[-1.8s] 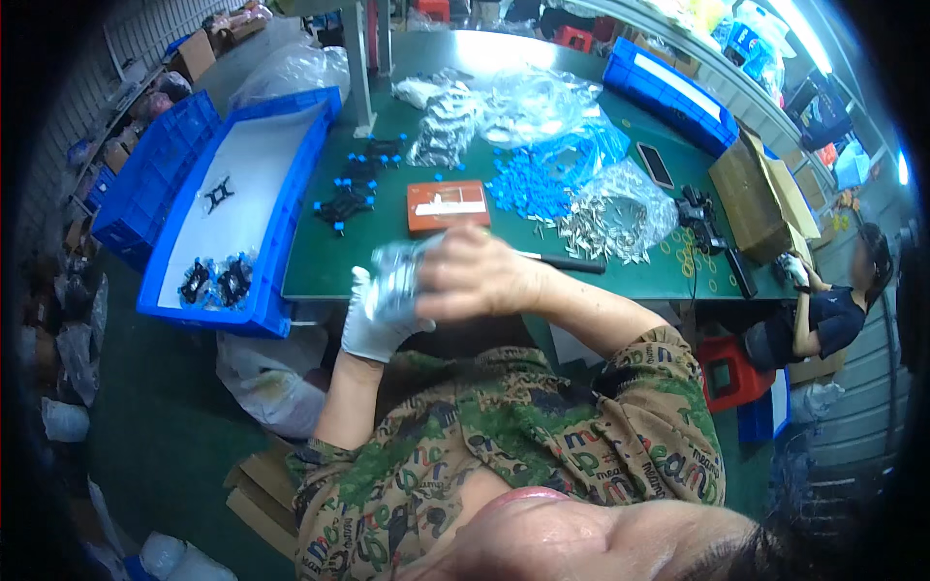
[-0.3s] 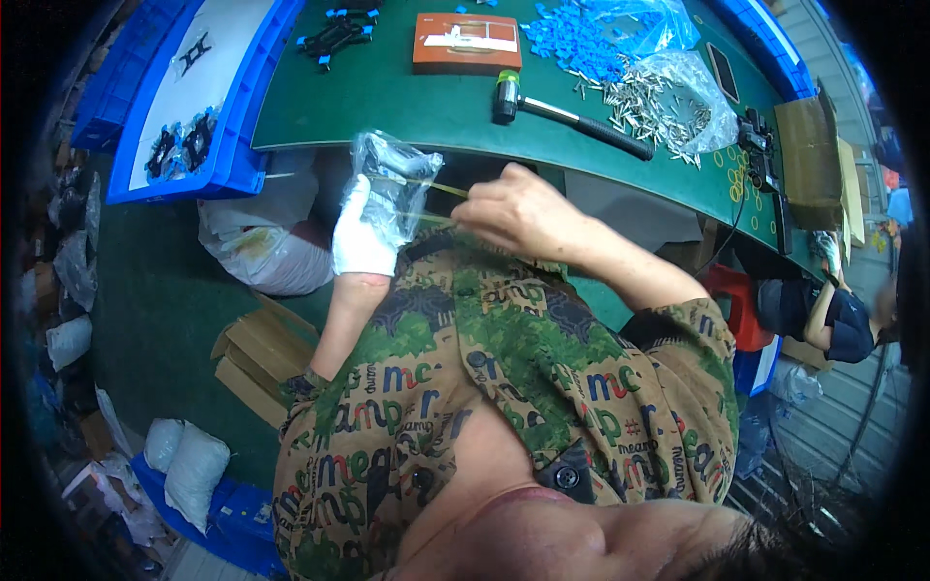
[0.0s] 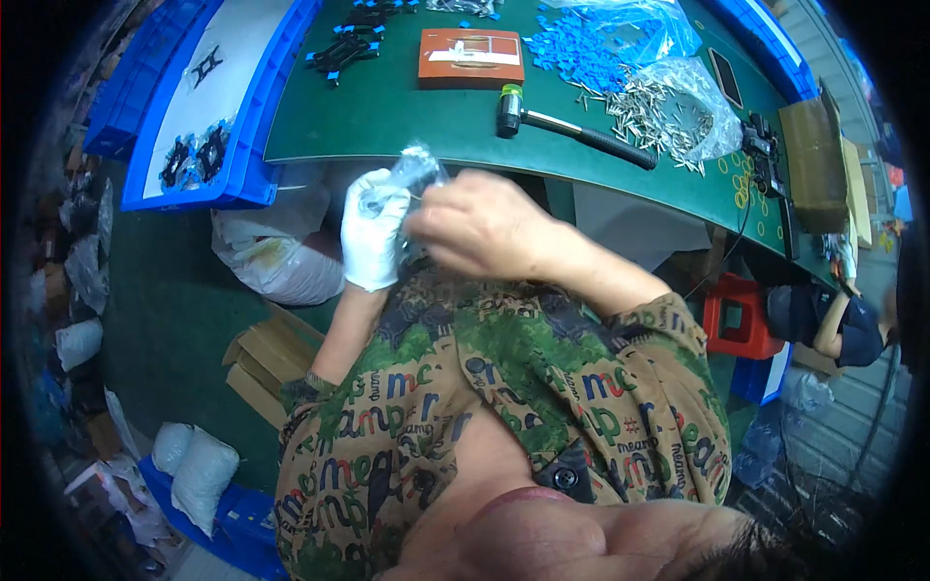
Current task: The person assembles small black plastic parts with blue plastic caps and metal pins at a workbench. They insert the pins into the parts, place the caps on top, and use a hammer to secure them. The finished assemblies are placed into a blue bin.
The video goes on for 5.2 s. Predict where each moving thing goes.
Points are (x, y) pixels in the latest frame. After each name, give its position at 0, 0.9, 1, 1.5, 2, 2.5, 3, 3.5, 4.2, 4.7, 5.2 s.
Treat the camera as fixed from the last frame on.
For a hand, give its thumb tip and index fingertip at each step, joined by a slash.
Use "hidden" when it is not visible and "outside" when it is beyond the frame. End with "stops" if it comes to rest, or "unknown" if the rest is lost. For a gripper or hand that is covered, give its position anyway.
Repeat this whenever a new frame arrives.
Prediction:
stack of bagged black plastic parts: (413, 180) (441, 242) (377, 156) (374, 100) stops
yellow rubber band: (417, 193) (460, 113) (464, 105) (487, 68) stops
small clear plastic bag: hidden hidden hidden hidden hidden hidden hidden hidden (433, 205) (572, 65) outside
black X-shaped plastic part: hidden hidden hidden hidden hidden hidden hidden hidden (425, 211) (460, 230) (444, 221)
left hand: (398, 197)/(382, 174) (423, 265)/(430, 211) (359, 174)/(360, 140) (365, 117)/(345, 87) (345, 162)/(336, 148) (371, 173)/(385, 169) (377, 173)/(391, 168) (382, 174)/(396, 167) (422, 194)/(427, 179) (448, 215)/(469, 197) (433, 203)/(456, 192)
right hand: (432, 245)/(424, 229) (497, 167)/(492, 157) (537, 148)/(535, 137) (559, 245)/(558, 232) (403, 95)/(409, 86) (414, 97)/(422, 89) (395, 87)/(408, 84) (387, 85)/(396, 79) (434, 177)/(438, 157) (631, 65)/(617, 69) outside

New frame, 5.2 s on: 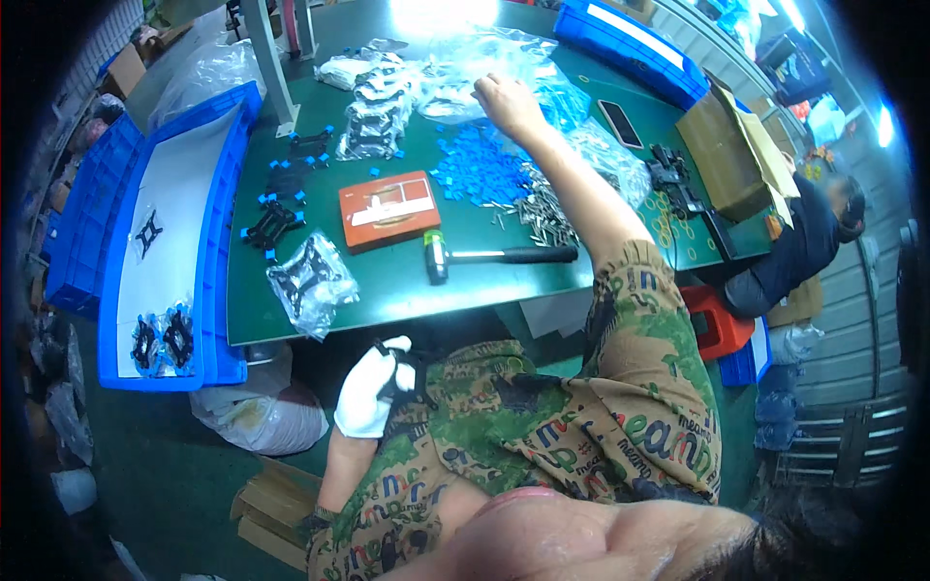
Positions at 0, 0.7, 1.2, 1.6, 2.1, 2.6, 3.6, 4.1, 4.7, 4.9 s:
black X-shaped plastic part: (401, 372) (441, 353) (462, 355) (460, 350) (461, 349) (452, 356) (456, 390) (464, 383) stops
metal pin: hidden hidden hidden hidden (454, 334) (441, 340) (452, 374) (460, 364) stops
left hand: (387, 360)/(403, 342) (428, 343)/(441, 329) (456, 347)/(468, 334) (452, 342)/(462, 327) (461, 346)/(465, 341) (444, 351)/(442, 347) (456, 386)/(464, 386) (463, 381)/(471, 385) stops
right hand: (476, 98)/(479, 91) (539, 180)/(531, 164) (497, 222)/(493, 214) (503, 209)/(502, 200) (464, 337)/(462, 334) (449, 345)/(444, 332) (461, 375)/(448, 364) (461, 184)/(457, 175) (473, 184)/(464, 178) (476, 183)/(468, 175)

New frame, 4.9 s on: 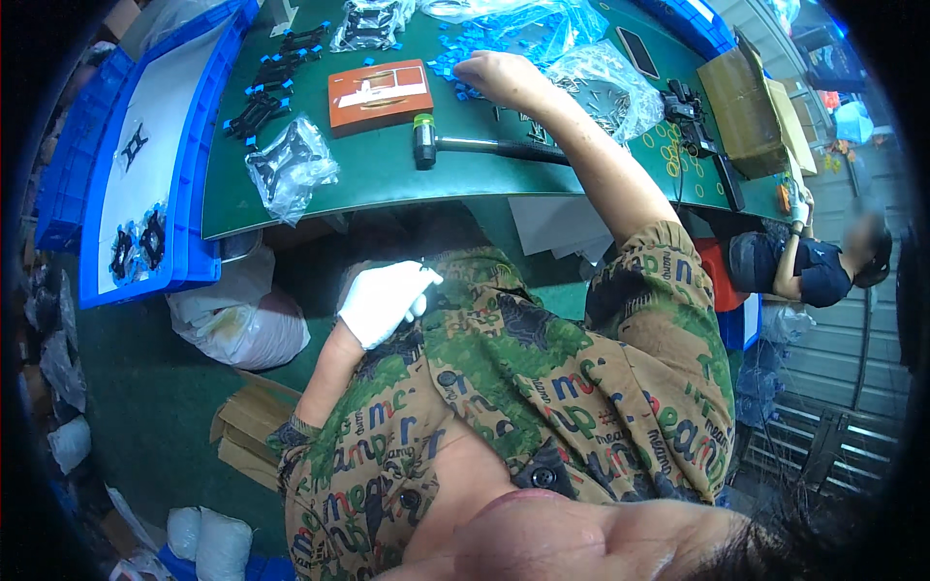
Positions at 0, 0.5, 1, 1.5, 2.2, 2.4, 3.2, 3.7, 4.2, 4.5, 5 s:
black X-shaped plastic part: (427, 282) (430, 284) (436, 295) hidden hidden hidden hidden (423, 315) (408, 271) (425, 267) (426, 239)
small blue plastic cap: hidden hidden hidden (436, 269) (437, 278) (438, 282) (445, 290) (410, 312) (394, 311) (395, 302) hidden
left hand: (427, 278)/(436, 286) (426, 280)/(438, 287) (435, 290)/(440, 293) (437, 287)/(431, 301) (442, 301)/(442, 302) (443, 300)/(443, 304) (448, 308)/(442, 312) (412, 293)/(424, 296) (406, 293)/(415, 240) (409, 251)/(421, 246) (422, 234)/(423, 217)
right hand: (463, 79)/(457, 72) (458, 92)/(456, 85) (452, 118)/(463, 111) (445, 272)/(449, 265) (449, 282)/(450, 284) (447, 289)/(449, 278) (455, 293)/(458, 285) (428, 293)/(463, 296) (498, 105)/(491, 98) (499, 113)/(497, 106) (467, 180)/(464, 170)

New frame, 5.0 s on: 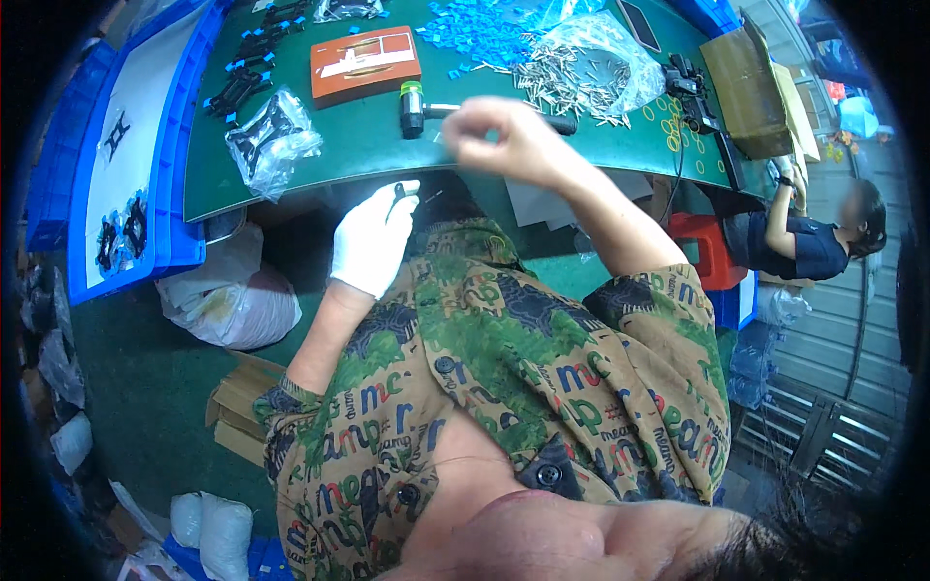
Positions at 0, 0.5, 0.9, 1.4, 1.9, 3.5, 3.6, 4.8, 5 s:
black X-shaped plastic part: (413, 211) (415, 218) (412, 240) (414, 259) (411, 263) (408, 272) (406, 270) hidden hidden
metal pin: hidden (409, 193) (402, 206) (403, 229) (400, 231) (403, 239) (401, 237) (415, 248) hidden
small blue plastic cap: hidden hidden hidden hidden hidden hidden hidden (420, 211) (418, 243)
left hand: (408, 205)/(410, 187) (404, 208)/(399, 191) (404, 226)/(418, 229) (408, 245)/(420, 253) (403, 246)/(414, 256) (408, 262)/(412, 263) (408, 262)/(412, 263) (411, 277)/(421, 272) (410, 284)/(422, 272)
right hand: (457, 148)/(453, 138) (424, 201)/(419, 195) (412, 204)/(401, 191) (417, 225)/(400, 216) (410, 229)/(401, 217) (451, 73)/(452, 65) (449, 75)/(448, 67) (432, 210)/(433, 195) (427, 248)/(437, 235)

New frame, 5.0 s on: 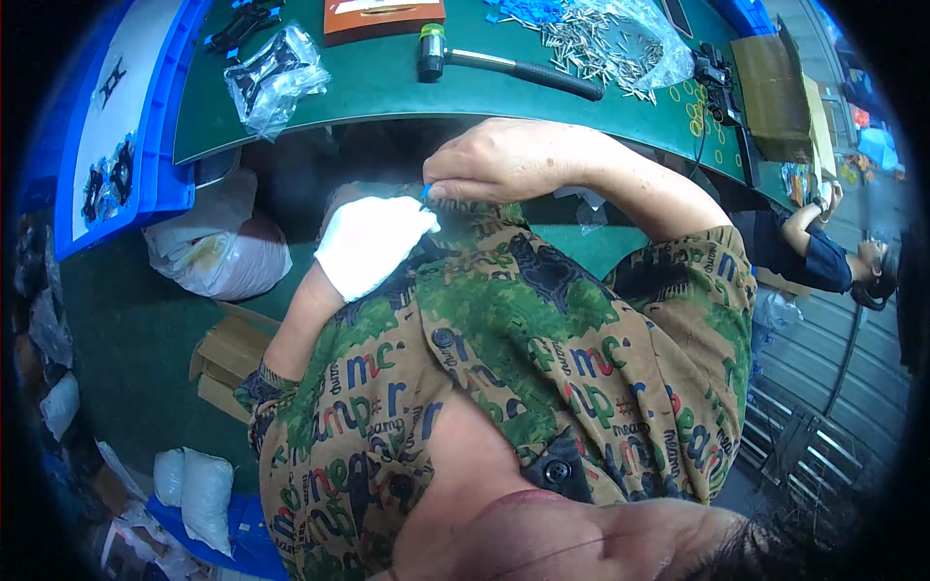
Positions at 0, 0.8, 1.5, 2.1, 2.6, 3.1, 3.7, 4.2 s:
small blue plastic cap: (426, 193) (416, 203) (402, 170) (413, 196) (412, 200) (413, 206) (413, 215) hidden
left hand: (411, 237)/(425, 226) (415, 232)/(420, 233) (415, 227)/(418, 235) (412, 229)/(414, 234) (411, 240)/(415, 237) (417, 230)/(411, 235) (417, 239)/(412, 241) (354, 212)/(379, 222)
right hand: (437, 199)/(447, 187) (427, 209)/(435, 200) (418, 170)/(430, 162) (428, 198)/(437, 192) (428, 205)/(434, 197) (428, 208)/(436, 200) (425, 221)/(440, 215) (428, 183)/(435, 172)

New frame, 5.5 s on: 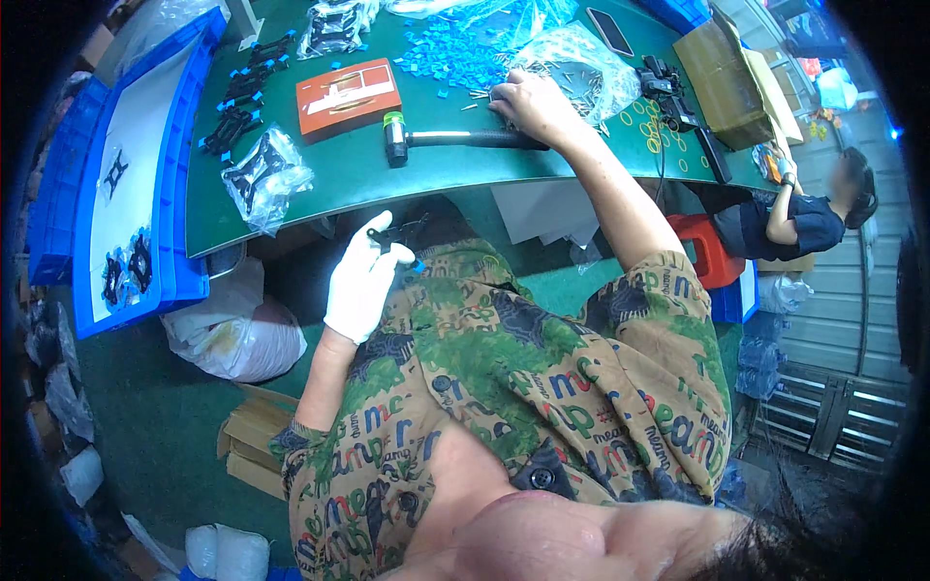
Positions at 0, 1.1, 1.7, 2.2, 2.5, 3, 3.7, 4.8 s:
black X-shaped plastic part: (397, 240) (424, 280) (417, 283) (420, 288) (408, 285) (396, 302) (402, 304) (410, 305)
small blue plastic cap: (418, 267) (423, 336) (415, 340) (415, 347) (408, 343) (394, 342) (393, 344) (400, 347)
metal pin: hidden (382, 228) (379, 236) (382, 242) (385, 251) (389, 264) (394, 268) hidden
left hand: (392, 254)/(385, 219) (411, 247)/(437, 248) (406, 250)/(427, 257) (411, 254)/(432, 262) (397, 256)/(416, 261) (393, 288)/(407, 279) (395, 286)/(404, 290) (405, 286)/(414, 295)
right hand: (494, 104)/(502, 96) (392, 217)/(367, 203) (400, 229)/(380, 215) (398, 234)/(377, 220) (406, 246)/(376, 234) (406, 264)/(383, 253) (416, 248)/(406, 234) (413, 261)/(406, 251)

